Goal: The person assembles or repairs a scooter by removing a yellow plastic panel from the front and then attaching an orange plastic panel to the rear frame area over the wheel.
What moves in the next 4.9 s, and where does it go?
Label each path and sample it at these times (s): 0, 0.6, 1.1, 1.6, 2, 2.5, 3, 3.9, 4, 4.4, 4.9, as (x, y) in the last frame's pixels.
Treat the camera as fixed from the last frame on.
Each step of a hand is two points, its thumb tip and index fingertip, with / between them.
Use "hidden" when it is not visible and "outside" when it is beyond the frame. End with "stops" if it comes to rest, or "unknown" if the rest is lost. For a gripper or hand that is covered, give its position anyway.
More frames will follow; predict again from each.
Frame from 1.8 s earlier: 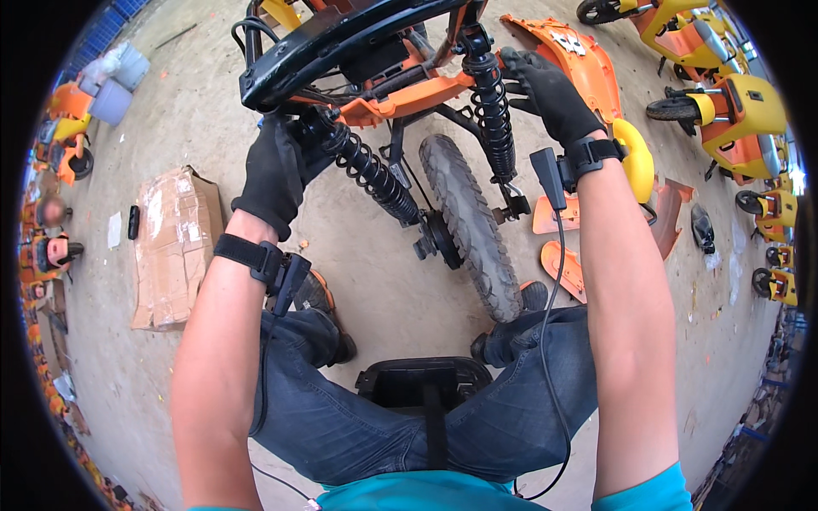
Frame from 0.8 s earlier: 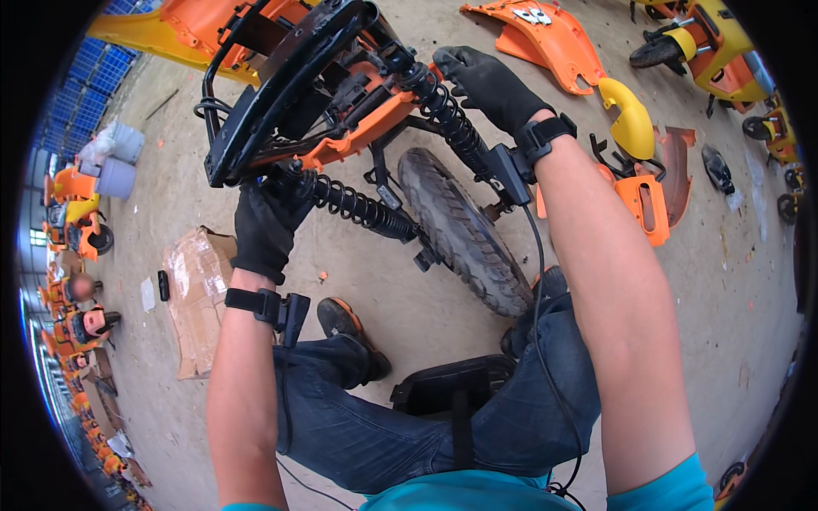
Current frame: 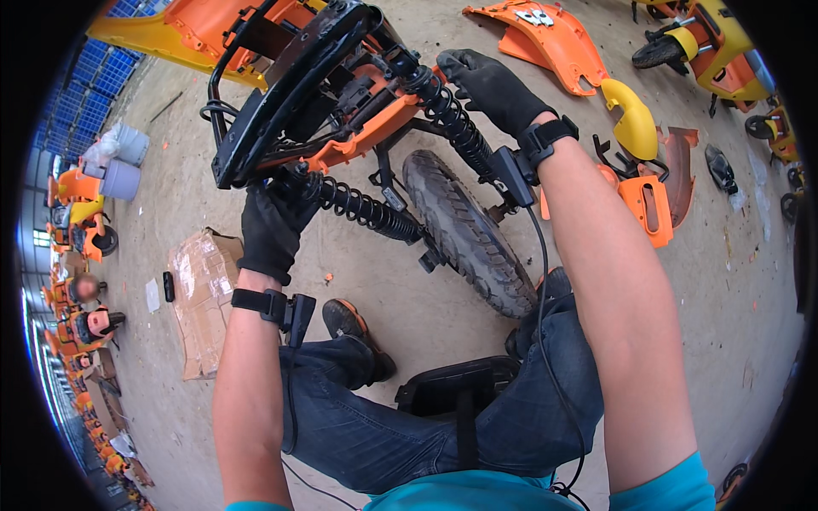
left hand: (252, 172)/(290, 164) (255, 172)/(291, 164) (264, 171)/(294, 163) (285, 176)/(305, 168) (287, 175)/(308, 168) (286, 172)/(305, 166) (284, 172)/(305, 165) (299, 176)/(309, 164) (299, 179)/(308, 163) (308, 189)/(314, 167) (326, 171)/(326, 165)
right hand: (445, 62)/(442, 65) (442, 61)/(442, 64) (438, 53)/(441, 54) (436, 55)/(423, 61) (440, 62)/(426, 61) (451, 82)/(425, 54) (438, 65)/(422, 55) (445, 61)/(436, 51) (450, 57)/(438, 55) (449, 53)/(434, 46) (438, 53)/(426, 51)

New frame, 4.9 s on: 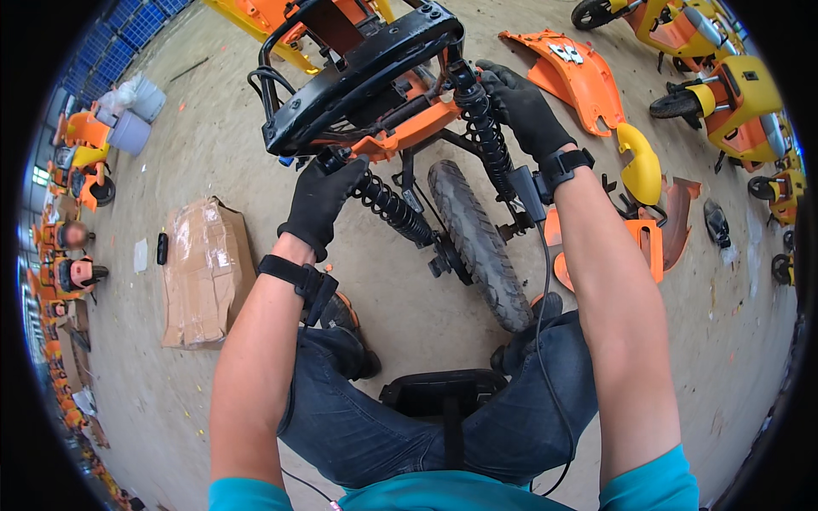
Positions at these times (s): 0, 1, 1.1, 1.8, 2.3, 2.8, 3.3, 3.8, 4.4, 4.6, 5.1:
orange plastic scooter panel: (409, 133) (401, 136) (405, 135) (385, 138) (384, 131) (401, 128) (401, 125) (384, 140) (393, 140) stops
left hand: (361, 161)/(359, 157) (331, 169)/(335, 154) (339, 168)/(340, 153) (339, 173)/(343, 156) (356, 171)/(357, 159) (350, 177)/(354, 167) (338, 181)/(340, 159) (353, 177)/(352, 163) (357, 174)/(352, 165) (354, 173)/(350, 166) (361, 171)/(361, 168)
right hand: (486, 75)/(473, 70) (483, 73)/(466, 86) (494, 80)/(479, 88) (395, 154)/(392, 146) (384, 161)/(388, 148) (375, 148)/(375, 133) (370, 150)/(368, 147) (418, 133)/(413, 101) (412, 133)/(406, 125) (425, 124)/(428, 109) (463, 99)/(466, 83)

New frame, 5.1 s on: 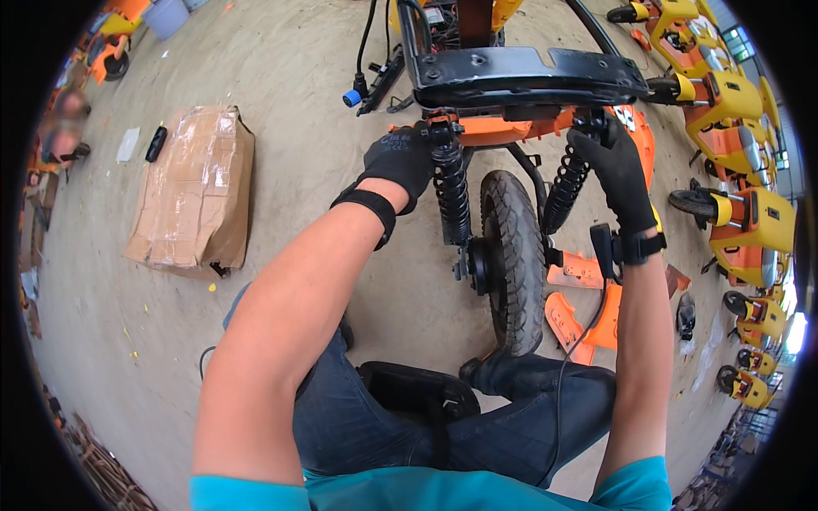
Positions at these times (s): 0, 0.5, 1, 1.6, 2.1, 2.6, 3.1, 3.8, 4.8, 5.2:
orange plastic scooter panel: (489, 130) (491, 129) (486, 128) (476, 129) (479, 130) (476, 129) (466, 124) (468, 136) (454, 132) (446, 145)
left hand: (433, 147)/(429, 143) (442, 146)/(435, 144) (435, 150)/(428, 147) (545, 120)/(542, 100) (550, 125)/(549, 122) (553, 110)/(551, 102) (512, 110)/(502, 93) (483, 229)/(496, 224) (395, 143)/(398, 130) (388, 171)/(379, 169)
right hand: (577, 135)/(580, 120) (579, 134)/(579, 121) (571, 127)/(583, 108) (567, 127)/(585, 114) (569, 127)/(587, 110) (571, 131)/(584, 110) (567, 155)/(589, 128) (509, 122)/(502, 122) (496, 120)/(510, 103) (472, 122)/(480, 116)

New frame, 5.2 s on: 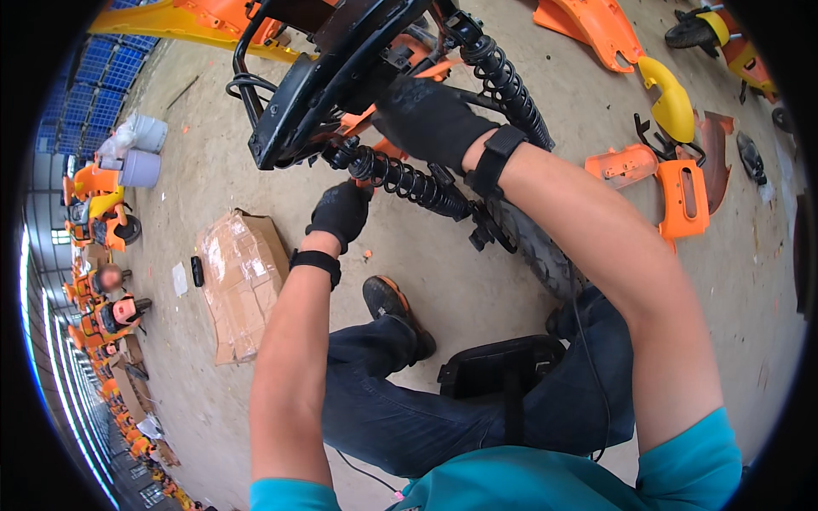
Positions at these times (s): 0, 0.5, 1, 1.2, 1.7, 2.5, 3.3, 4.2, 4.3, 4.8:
left hand: (366, 192)/(360, 194) (362, 193)/(357, 193) (364, 194)/(357, 195) (365, 194)/(359, 195) (369, 192)/(363, 194) (372, 194)/(364, 201) (377, 183)/(366, 172) (378, 169)/(372, 152) (373, 172)/(368, 158) (380, 183)/(371, 190)
right hand: (382, 115)/(387, 103) (372, 123)/(369, 110) (363, 115)/(375, 118) (365, 121)/(376, 115) (366, 108)/(374, 98) (345, 124)/(352, 108) (350, 127)/(370, 119) (364, 133)/(384, 128) (359, 132)/(368, 121) (365, 143)/(367, 132)

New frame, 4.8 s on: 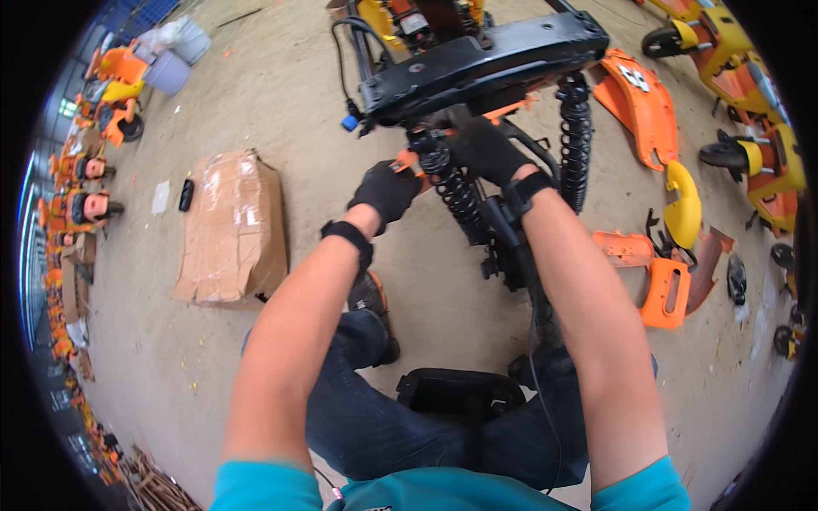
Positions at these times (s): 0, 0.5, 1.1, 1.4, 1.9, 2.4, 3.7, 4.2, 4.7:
orange plastic scooter panel: (441, 149) (392, 179) (297, 251) (344, 230) (374, 188) (402, 176) (572, 314) (605, 316) (668, 328)
left hand: (424, 181)/(410, 184) (344, 206)/(342, 203) (256, 224)/(262, 222) (289, 225)/(292, 200) (282, 165)/(324, 182) (325, 215)/(313, 183) (514, 421)/(510, 415) (538, 431)/(537, 425) (581, 446)/(587, 436)
right hand: (434, 139)/(437, 130) (488, 147)/(483, 139) (480, 252)/(475, 223) (456, 303)/(443, 240) (458, 230)/(466, 207) (557, 181)/(542, 168) (635, 208)/(615, 203) (656, 217)/(639, 210) (692, 240)/(685, 226)

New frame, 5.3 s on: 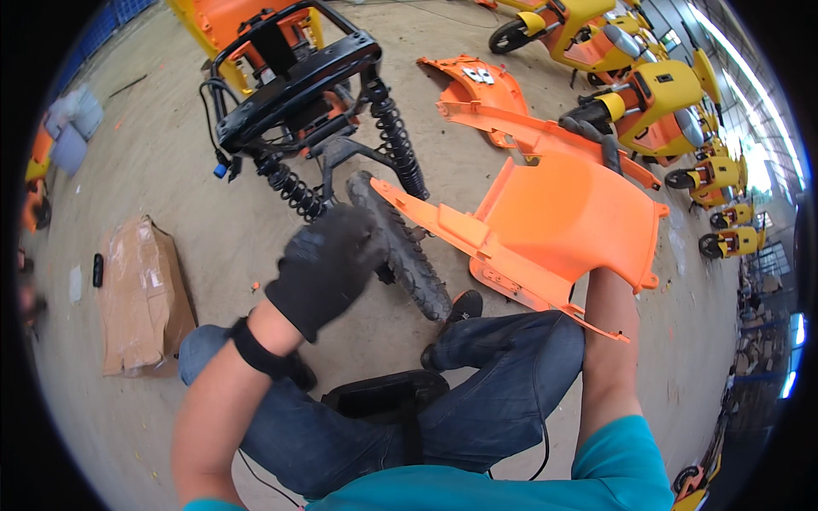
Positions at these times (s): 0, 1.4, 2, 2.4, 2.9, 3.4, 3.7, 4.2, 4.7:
orange plastic scooter panel: (562, 217) (424, 116) (479, 114) (480, 105) (440, 117) (403, 120) (395, 126) (370, 129) (383, 118)
left hand: (380, 245)/(372, 226) (294, 194)/(290, 203) (296, 195)/(289, 201) (301, 193)/(289, 201) (302, 197)/(293, 208) (302, 200)/(294, 214) (302, 197)/(291, 213) (302, 201)/(291, 212) (347, 133)/(338, 112)
right hand: (580, 178)/(583, 171) (457, 111)/(468, 116) (511, 137)/(523, 129) (498, 145)/(504, 135) (467, 123)/(453, 120) (433, 114)/(420, 114) (426, 114)/(414, 118) (414, 117)/(408, 117) (414, 116)/(408, 114)

